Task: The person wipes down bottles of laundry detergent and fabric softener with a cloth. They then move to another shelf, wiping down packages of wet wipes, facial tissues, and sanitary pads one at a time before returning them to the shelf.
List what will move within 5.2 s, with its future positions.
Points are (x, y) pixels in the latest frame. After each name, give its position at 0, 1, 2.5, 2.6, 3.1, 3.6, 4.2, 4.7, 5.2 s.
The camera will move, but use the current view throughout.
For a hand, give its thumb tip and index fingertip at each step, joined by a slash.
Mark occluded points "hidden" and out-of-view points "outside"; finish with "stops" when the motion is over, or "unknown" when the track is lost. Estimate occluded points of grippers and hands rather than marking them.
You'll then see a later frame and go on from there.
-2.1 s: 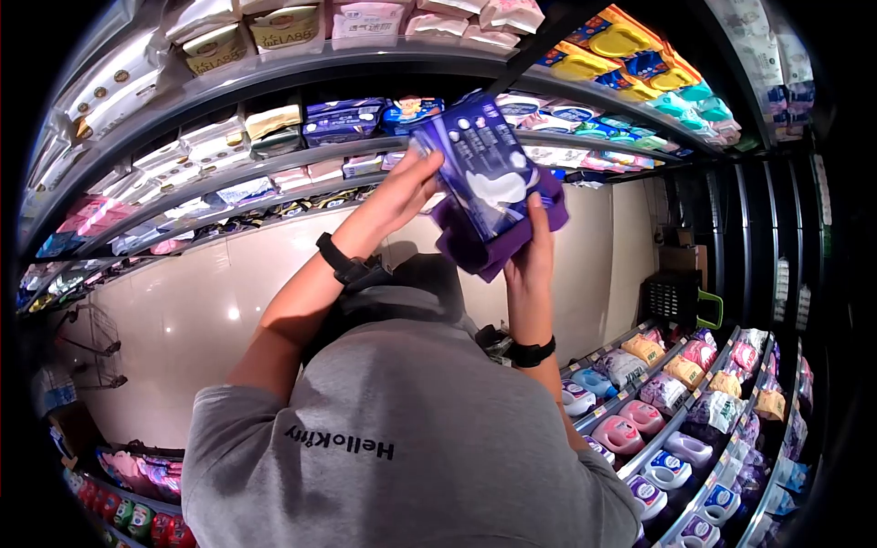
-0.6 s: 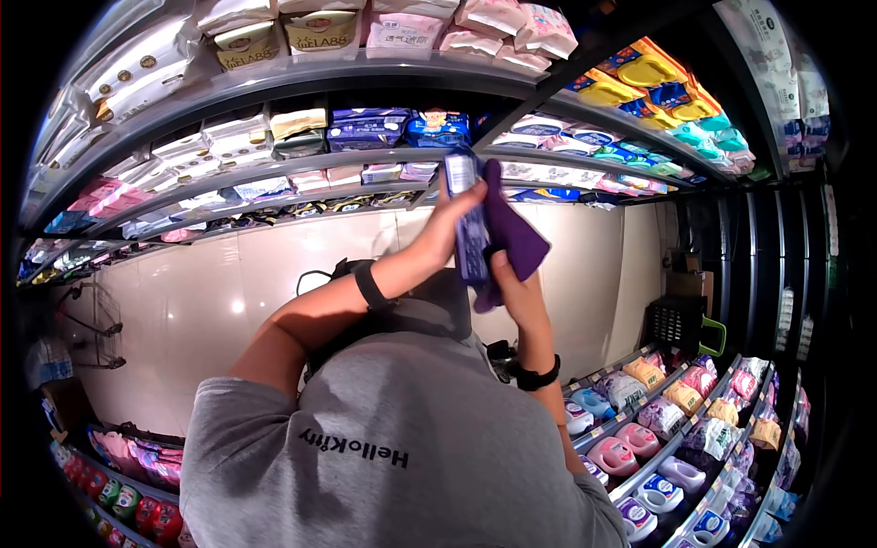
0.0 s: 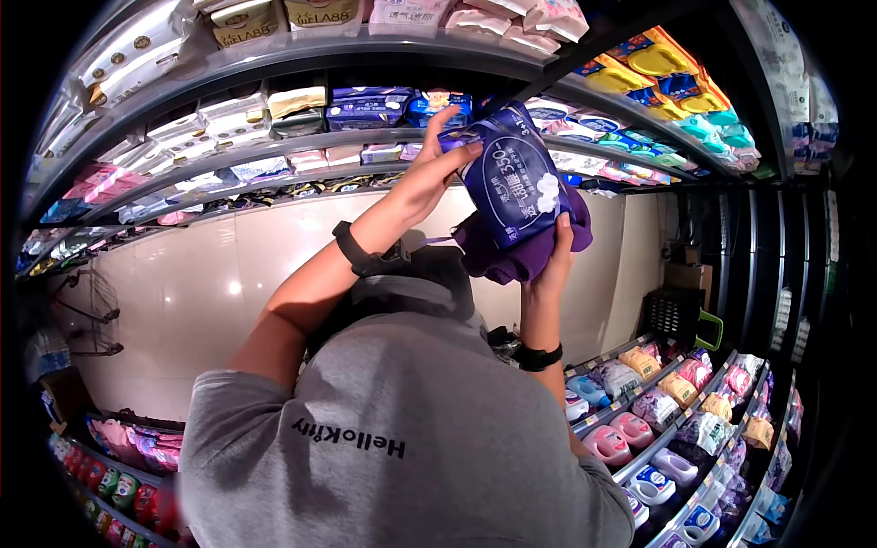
dark blue sanitary pad pack: (511, 175) (461, 166) (499, 157) (495, 157) (530, 160) (509, 182) (412, 148) (361, 112) (361, 112)
purple cleaning cloth: (521, 249) (524, 193) (556, 194) (594, 190) (485, 188) (566, 177) (451, 210) (429, 112) (458, 138)
left hand: (474, 142)/(465, 108) (463, 141)/(441, 115) (480, 179)/(475, 137) (477, 176)/(473, 136) (469, 187)/(473, 165) (495, 195)/(500, 158) (383, 122)/(380, 111) (322, 153)/(315, 141) (322, 169)/(328, 164)
right hand: (563, 210)/(553, 189) (504, 181)/(506, 160) (599, 185)/(587, 168) (624, 190)/(613, 171) (471, 217)/(465, 174) (575, 170)/(565, 152) (447, 162)/(439, 157) (424, 72)/(417, 83) (441, 102)/(440, 108)

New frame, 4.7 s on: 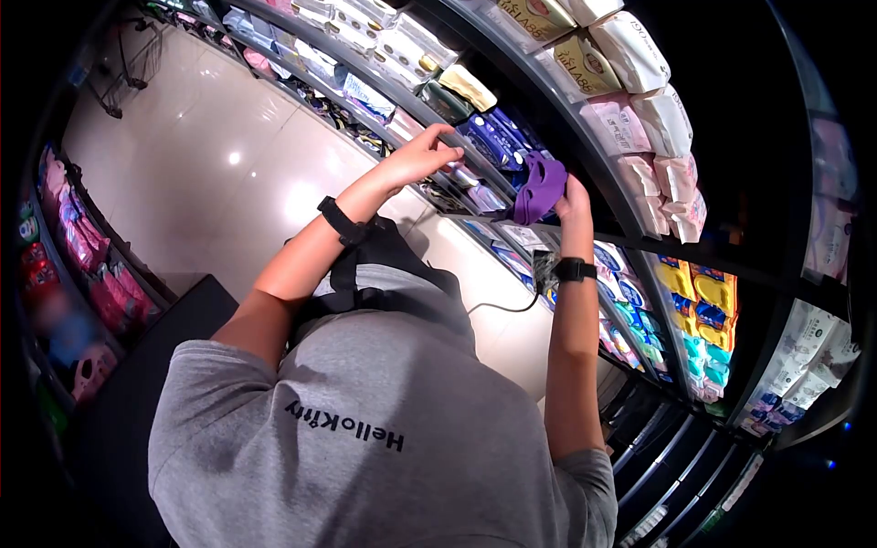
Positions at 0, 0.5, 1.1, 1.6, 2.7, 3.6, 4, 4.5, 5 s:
purple cleaning cloth: (539, 188) (544, 226) (522, 315) (495, 327) (498, 228) (471, 254) (469, 251) (462, 241) (464, 244)
light blue cartoon pad pack: hidden hidden hidden hidden (504, 191) (472, 245) (467, 236) (448, 231) (449, 236)
left hand: (460, 149)/(456, 132) (447, 159)/(449, 158) (456, 240)/(458, 239) (467, 265)/(469, 263) (467, 208)/(470, 194) (469, 254)/(481, 229) (464, 242)/(472, 221) (445, 243)/(453, 219) (447, 246)/(453, 225)
right hand: (563, 159)/(550, 160) (559, 193)/(551, 194) (526, 310)/(523, 302) (501, 323)/(500, 317) (501, 216)/(521, 213) (486, 242)/(484, 238) (481, 247)/(477, 237) (460, 238)/(457, 234) (461, 243)/(463, 238)

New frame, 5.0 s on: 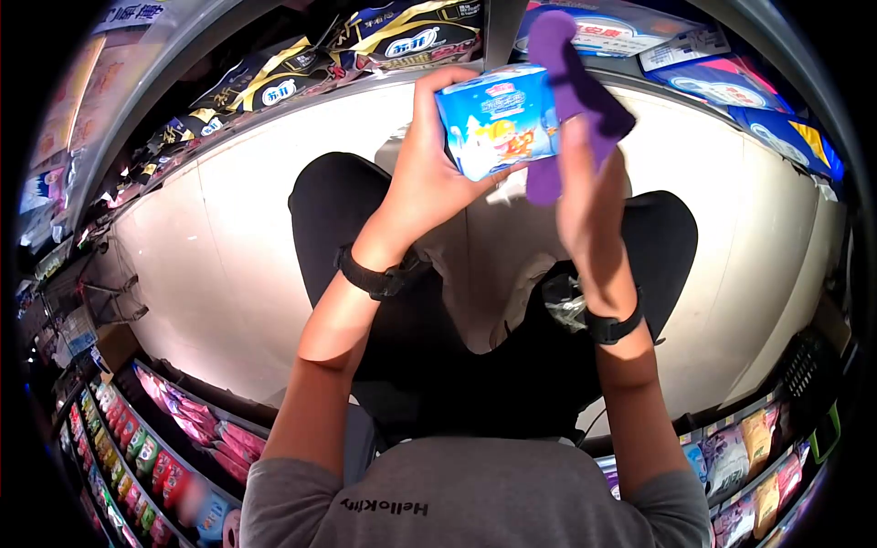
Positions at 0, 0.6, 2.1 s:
purple cleaning cloth: (575, 107) (558, 105) (528, 122)
light blue cartoon pad pack: (497, 121) (481, 118) (444, 131)
left hand: (522, 163)/(466, 71) (515, 170)/(455, 79) (404, 141)/(444, 76)
right hand: (560, 115)/(551, 87) (539, 133)/(522, 95) (536, 139)/(502, 103)

